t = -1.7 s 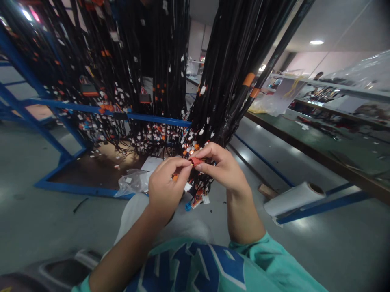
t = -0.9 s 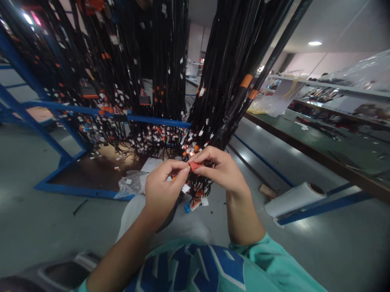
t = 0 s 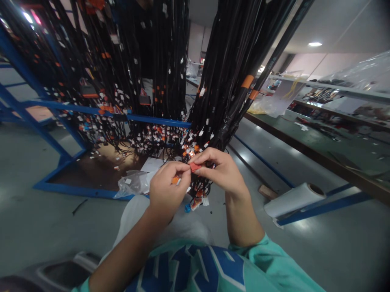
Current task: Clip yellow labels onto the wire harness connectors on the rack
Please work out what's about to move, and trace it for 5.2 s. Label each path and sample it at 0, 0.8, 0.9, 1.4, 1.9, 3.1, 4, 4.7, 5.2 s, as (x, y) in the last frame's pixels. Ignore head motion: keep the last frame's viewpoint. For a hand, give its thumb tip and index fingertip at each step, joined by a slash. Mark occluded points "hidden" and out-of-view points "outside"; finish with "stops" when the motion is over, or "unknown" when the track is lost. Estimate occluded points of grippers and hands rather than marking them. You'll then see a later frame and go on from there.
black wire harness with coloured connectors: (194, 167) (194, 164) (195, 155) (180, 159) (173, 175) (168, 181) (162, 176) (162, 168) (161, 168)
left hand: (185, 170)/(191, 172) (197, 164)/(188, 161) (190, 154)/(186, 154) (187, 167)/(185, 168) (167, 165)/(171, 163) (141, 191)/(143, 186) (130, 205)/(128, 206) (139, 183)/(139, 187) (158, 182)/(165, 183)
right hand: (192, 170)/(194, 167) (193, 169)/(196, 161) (195, 159)/(198, 151) (192, 144)/(191, 138) (179, 169)/(180, 166) (186, 154)/(165, 170) (176, 143)/(153, 160) (177, 139)/(168, 155) (168, 144)/(157, 156)

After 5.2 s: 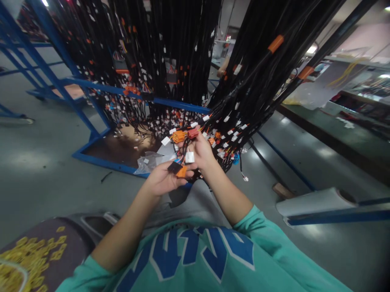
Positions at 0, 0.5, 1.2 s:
black wire harness with coloured connectors: (186, 148) (189, 150) (182, 121)
left hand: (183, 160)/(190, 162) (182, 162)/(178, 161) (177, 130)/(172, 127)
right hand: (194, 124)/(182, 135) (192, 151)/(190, 153) (186, 121)/(171, 116)

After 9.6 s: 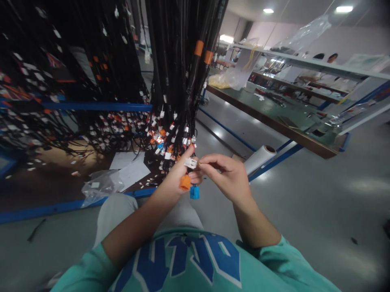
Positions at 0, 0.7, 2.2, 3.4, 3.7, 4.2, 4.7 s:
handful of small yellow clip labels: hidden hidden hidden hidden hidden (197, 185) (201, 177)
left hand: (190, 147)/(194, 163) (191, 149)/(195, 165) (199, 154)/(196, 167) (189, 155)/(199, 145) (185, 154)/(198, 150) (188, 152)/(187, 162) (191, 146)/(196, 161)
right hand: (202, 164)/(199, 166) (204, 166)/(197, 165) (201, 166)/(203, 165) (194, 165)/(192, 166) (205, 161)/(201, 166) (199, 186)/(194, 186) (209, 169)/(204, 169)

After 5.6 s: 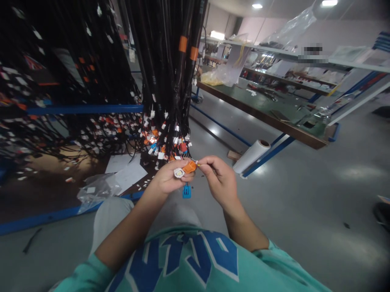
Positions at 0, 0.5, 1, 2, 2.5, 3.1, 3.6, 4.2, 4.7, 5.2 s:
black wire harness with coloured connectors: (186, 171) (184, 175) (184, 180) (185, 179) (186, 182) (187, 178) (186, 183) (181, 172) (176, 174) hidden
handful of small yellow clip labels: (197, 162) hidden hidden hidden hidden hidden hidden hidden (181, 171) hidden
left hand: (192, 164)/(188, 164) (192, 167)/(187, 170) (193, 171)/(188, 172) (192, 172)/(188, 174) (195, 176)/(189, 178) (194, 162)/(193, 173) (196, 174)/(192, 180) (181, 158)/(184, 159) (176, 161)/(171, 164) unknown
right hand: (201, 164)/(196, 166) (194, 169)/(192, 174) (191, 177)/(192, 175) (197, 176)/(195, 179) (194, 183)/(195, 180) (195, 175)/(196, 176) (195, 177)/(200, 178) (199, 169)/(196, 170) (187, 171)/(183, 169) (186, 171)/(186, 174)

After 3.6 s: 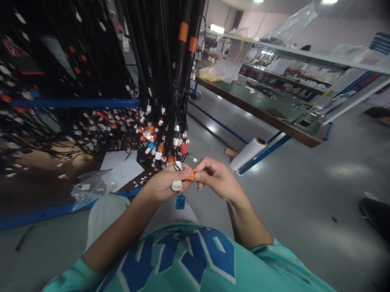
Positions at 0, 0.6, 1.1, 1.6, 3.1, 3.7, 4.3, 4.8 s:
black wire harness with coloured connectors: (183, 182) (178, 170) (172, 172) hidden (166, 192) (178, 179) (177, 180) (179, 183)
handful of small yellow clip labels: hidden hidden (178, 168) hidden (185, 183) (188, 183) (183, 183) hidden
left hand: (193, 173)/(189, 178) (178, 156)/(181, 156) (173, 159)/(167, 162) unknown
right hand: (192, 175)/(198, 176) (196, 167)/(193, 168) (185, 169)/(180, 167) (183, 169)/(183, 172) (186, 183)/(186, 178) (190, 183)/(188, 183) (182, 183)/(183, 185) (182, 188)/(186, 182)

